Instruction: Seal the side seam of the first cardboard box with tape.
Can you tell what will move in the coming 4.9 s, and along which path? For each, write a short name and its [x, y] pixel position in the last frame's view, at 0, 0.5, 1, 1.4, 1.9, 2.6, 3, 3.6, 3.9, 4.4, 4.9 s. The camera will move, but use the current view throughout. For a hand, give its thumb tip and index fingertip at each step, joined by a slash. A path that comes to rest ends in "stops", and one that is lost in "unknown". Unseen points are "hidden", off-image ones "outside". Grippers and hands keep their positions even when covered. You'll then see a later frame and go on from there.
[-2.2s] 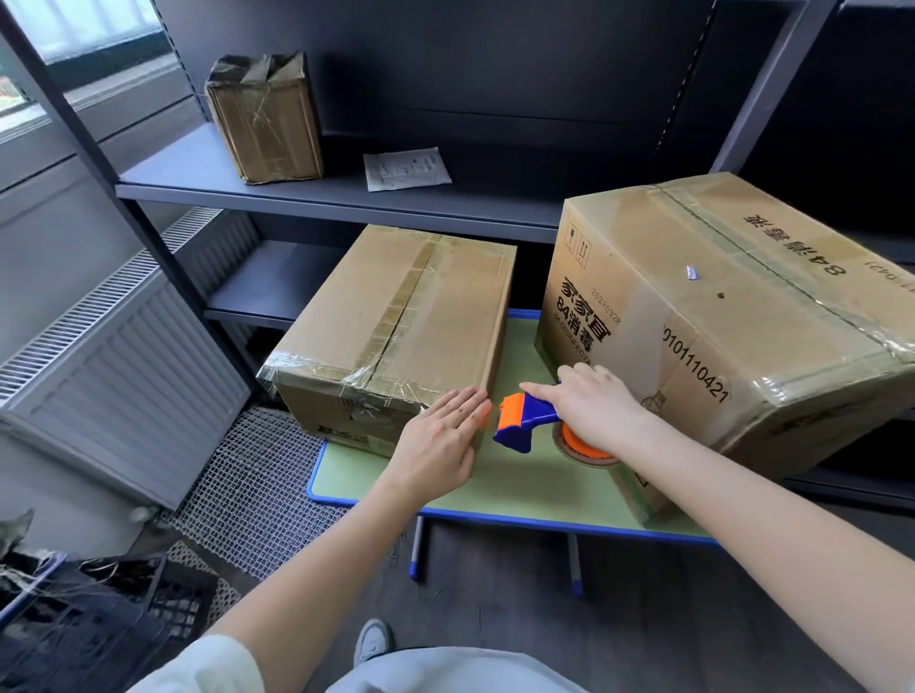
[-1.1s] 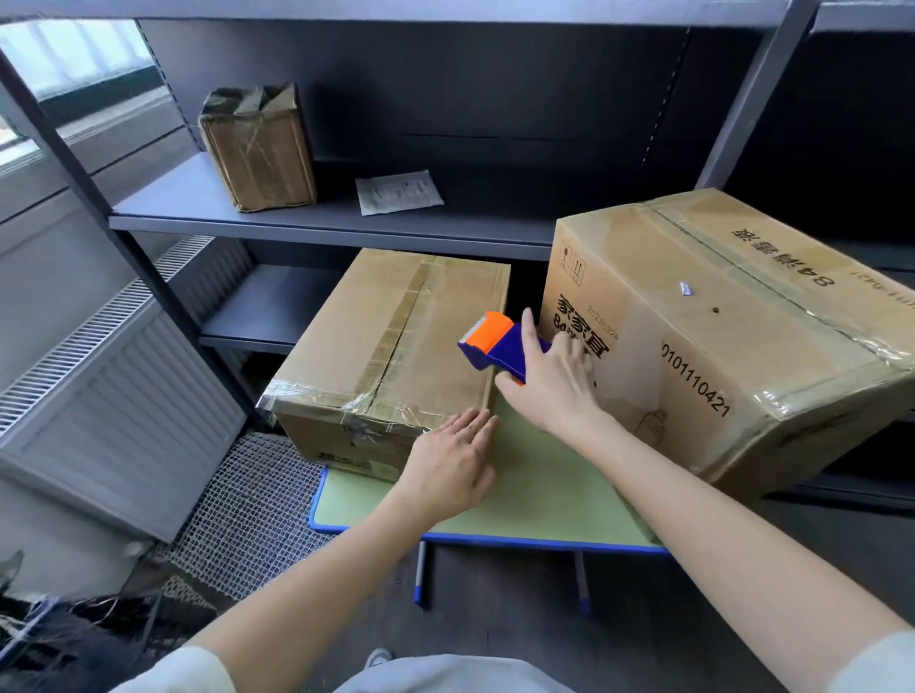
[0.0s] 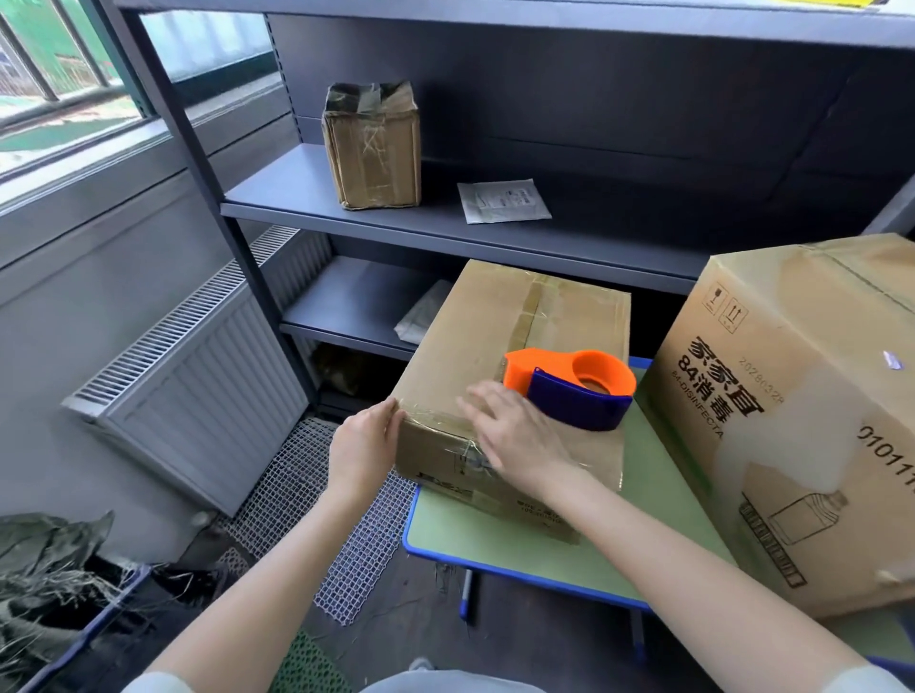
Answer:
left hand: [397, 406]/[391, 397] [413, 440]/[419, 470] [413, 439]/[420, 472] [430, 445]/[430, 466] [429, 457]/[405, 466] [453, 471]/[437, 416] [467, 443]/[466, 420] [541, 452]/[524, 424] [592, 473]/[583, 433] [629, 471]/[619, 439] [648, 480]/[659, 455]
right hand: [490, 440]/[469, 403] [455, 436]/[433, 421] [440, 436]/[421, 423] [438, 438]/[420, 425] [445, 459]/[427, 437] [472, 458]/[455, 415] [501, 450]/[476, 414] [567, 455]/[553, 406] [609, 463]/[594, 413] [641, 466]/[624, 422] [684, 470]/[682, 457]

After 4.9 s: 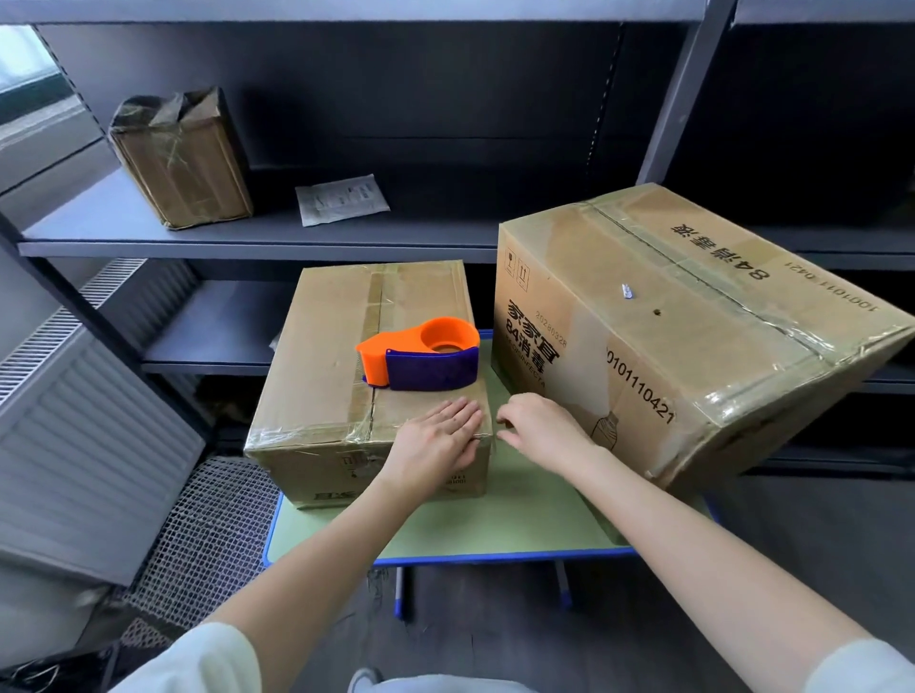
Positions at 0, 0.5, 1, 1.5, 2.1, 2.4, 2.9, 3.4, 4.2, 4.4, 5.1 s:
left hand: [470, 442]/[476, 416] [488, 461]/[476, 417] [472, 453]/[474, 418] [438, 474]/[469, 425] [361, 445]/[359, 427] [338, 431]/[350, 430] [222, 480]/[259, 422] [267, 480]/[267, 420] [211, 496]/[261, 430] [221, 492]/[262, 428] [298, 415]/[310, 415]
right hand: [496, 425]/[500, 413] [485, 430]/[495, 425] [486, 431]/[493, 440] [479, 427]/[494, 429] [397, 441]/[413, 419] [395, 441]/[411, 432] [302, 446]/[328, 419] [291, 450]/[322, 421] [289, 454]/[320, 425] [282, 445]/[322, 425] [392, 388]/[401, 360]

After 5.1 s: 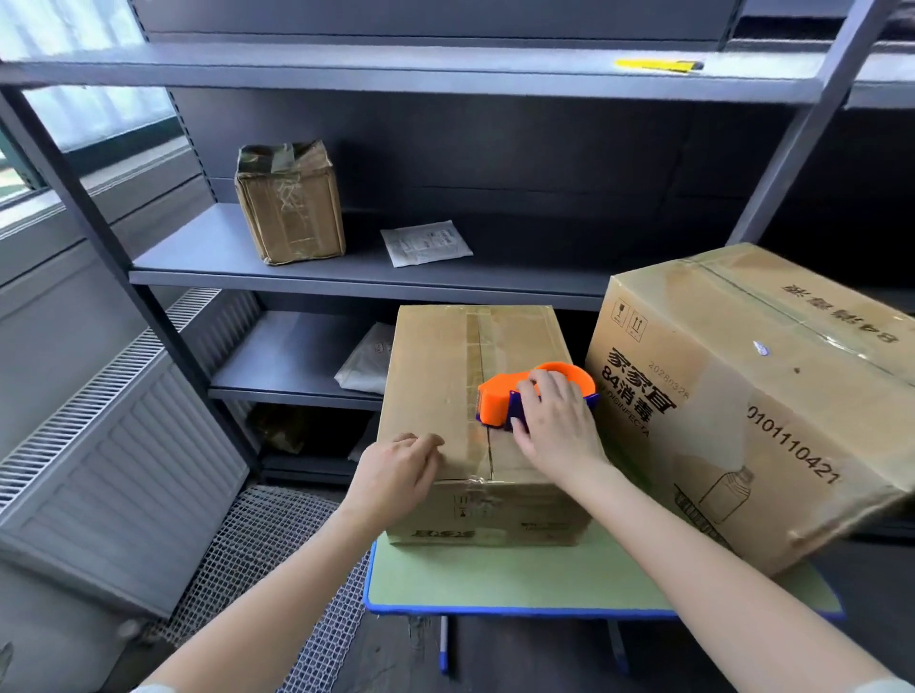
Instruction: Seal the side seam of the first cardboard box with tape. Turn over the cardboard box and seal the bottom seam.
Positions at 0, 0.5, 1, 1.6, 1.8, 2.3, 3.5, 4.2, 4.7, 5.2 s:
orange and blue tape dispenser: [535, 396] [537, 404] [692, 313] [745, 338] [756, 344] [765, 340] stops
medium cardboard box with red stripe: [483, 420] [483, 420] [483, 420] [483, 420] [483, 420] [484, 422] [461, 409] [540, 415] [493, 409] [475, 435]
left hand: [434, 452]/[436, 453] [499, 441]/[509, 424] [550, 433]/[562, 415] [595, 444]/[601, 434] [576, 437]/[584, 425] [447, 465]/[438, 449] [428, 463]/[406, 388] [559, 456]/[490, 371] [517, 452]/[454, 359] [554, 504]/[552, 493]
right hand: [517, 430]/[526, 402] [547, 414]/[546, 384] [714, 333]/[726, 299] [772, 372]/[787, 325] [717, 371]/[716, 332] [464, 470]/[457, 421] [434, 463]/[441, 389] [565, 473]/[575, 366] [529, 478]/[554, 386] [531, 515]/[560, 408]

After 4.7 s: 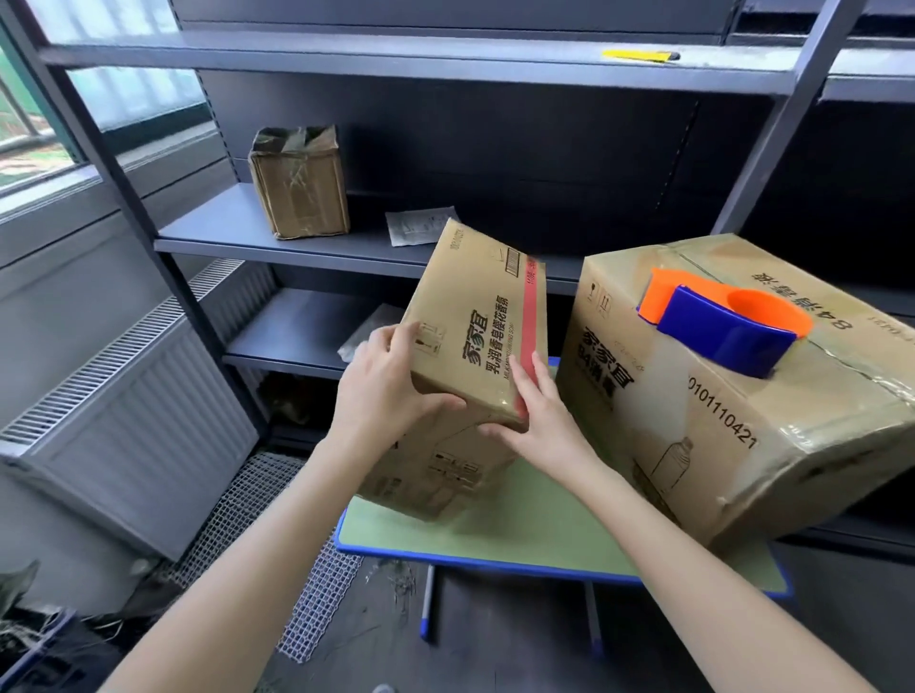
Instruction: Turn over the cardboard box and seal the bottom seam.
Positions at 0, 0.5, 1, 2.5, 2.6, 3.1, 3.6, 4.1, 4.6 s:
medium cardboard box with red stripe: [457, 369] [443, 394] [445, 394] [442, 409] [441, 409] [462, 424] [462, 423] [474, 420] [470, 421]
left hand: [465, 400]/[417, 315] [501, 454]/[501, 446] [469, 439]/[481, 431] [361, 450]/[405, 415] [367, 444]/[410, 415] [478, 501]/[497, 488] [448, 474]/[439, 414] [473, 467]/[456, 423] [598, 316]/[606, 298]
right hand: [476, 426]/[510, 348] [482, 465]/[519, 372] [486, 470]/[488, 420] [362, 481]/[421, 406] [367, 485]/[423, 408] [542, 504]/[518, 416] [493, 494]/[470, 423] [505, 474]/[490, 423] [678, 320]/[671, 314]

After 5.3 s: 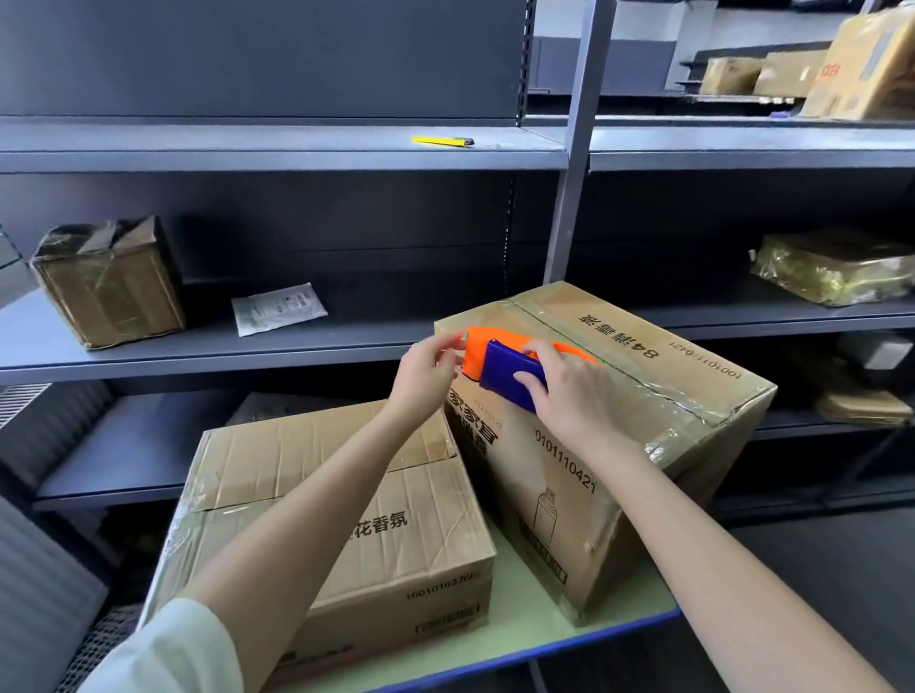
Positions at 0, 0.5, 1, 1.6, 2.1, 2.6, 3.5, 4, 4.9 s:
orange and blue tape dispenser: [526, 372] [328, 445] [288, 497] [308, 503] [282, 491] [299, 461] [308, 477] [300, 478] [286, 477]
left hand: [446, 345]/[466, 329] [233, 436]/[253, 418] [178, 509]/[194, 510] [190, 518]/[203, 525] [162, 510]/[171, 507] [118, 502]/[118, 508] [192, 514]/[188, 540] [193, 492]/[199, 509] [186, 487]/[175, 482]
right hand: [515, 362]/[523, 335] [315, 434]/[317, 423] [259, 514]/[257, 473] [285, 510]/[258, 450] [251, 515]/[214, 451] [268, 441]/[211, 418] [280, 451]/[228, 436] [275, 455]/[230, 430] [265, 459]/[223, 429]

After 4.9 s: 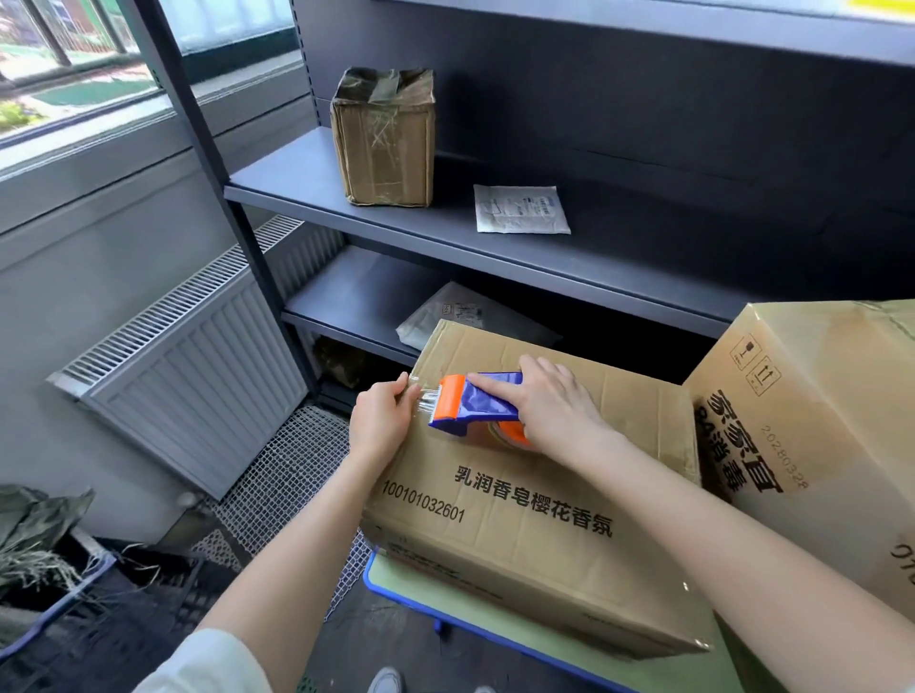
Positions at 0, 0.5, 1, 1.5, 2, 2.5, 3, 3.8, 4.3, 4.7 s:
orange and blue tape dispenser: [493, 407] [552, 418] [575, 431] [574, 432] [560, 430] [498, 412] [528, 429] [603, 463] stops
medium cardboard box with red stripe: [536, 479] [536, 483] [542, 479] [535, 480] [532, 478] [474, 464] [491, 475] stops
left hand: [413, 383]/[402, 370] [413, 380]/[404, 373] [417, 386]/[407, 370] [505, 454]/[483, 390] [512, 465]/[483, 394] [450, 451]/[432, 382] [465, 459]/[447, 390] [476, 461]/[452, 394] [537, 494]/[515, 418] [540, 493]/[530, 426]
right hand: [500, 398]/[470, 350] [567, 400]/[525, 360] [582, 410]/[542, 373] [579, 409]/[546, 371] [574, 404]/[532, 368] [506, 379]/[474, 351] [550, 411]/[503, 371] [623, 446]/[578, 399] [625, 447]/[583, 396] [622, 439]/[577, 395]

